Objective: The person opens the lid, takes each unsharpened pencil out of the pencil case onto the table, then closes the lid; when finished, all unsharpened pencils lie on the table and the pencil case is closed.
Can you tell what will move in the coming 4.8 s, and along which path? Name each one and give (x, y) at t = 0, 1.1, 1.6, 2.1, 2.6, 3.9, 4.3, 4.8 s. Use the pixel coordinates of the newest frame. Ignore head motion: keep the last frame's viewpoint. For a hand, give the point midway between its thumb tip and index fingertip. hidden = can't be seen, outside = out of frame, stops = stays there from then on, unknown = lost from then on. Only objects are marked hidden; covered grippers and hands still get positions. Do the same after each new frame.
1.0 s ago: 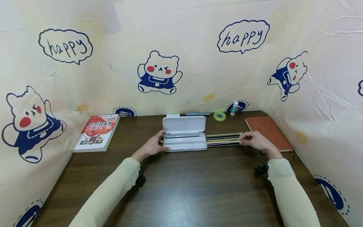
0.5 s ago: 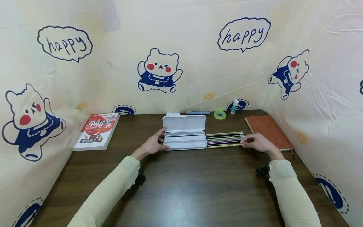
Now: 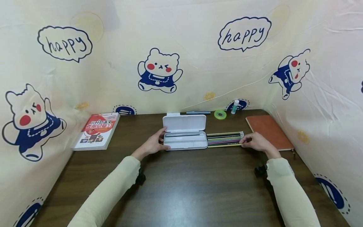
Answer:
dark unsharpened pencil: (184, 136) (184, 136) (184, 136) (184, 135) (184, 138) (186, 139) (192, 136) (208, 136)
right hand: (236, 145) (218, 133) (203, 132) (194, 135) (193, 139) (196, 137) (203, 135) (220, 136)

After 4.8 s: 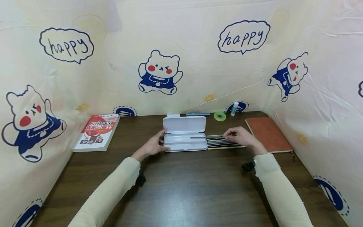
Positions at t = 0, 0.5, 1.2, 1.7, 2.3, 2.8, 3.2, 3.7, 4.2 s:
dark unsharpened pencil: (208, 137) (222, 143) (226, 149) stops
right hand: (219, 137) (232, 142) (236, 148) (236, 148) (225, 137) (212, 131) (203, 124) stops

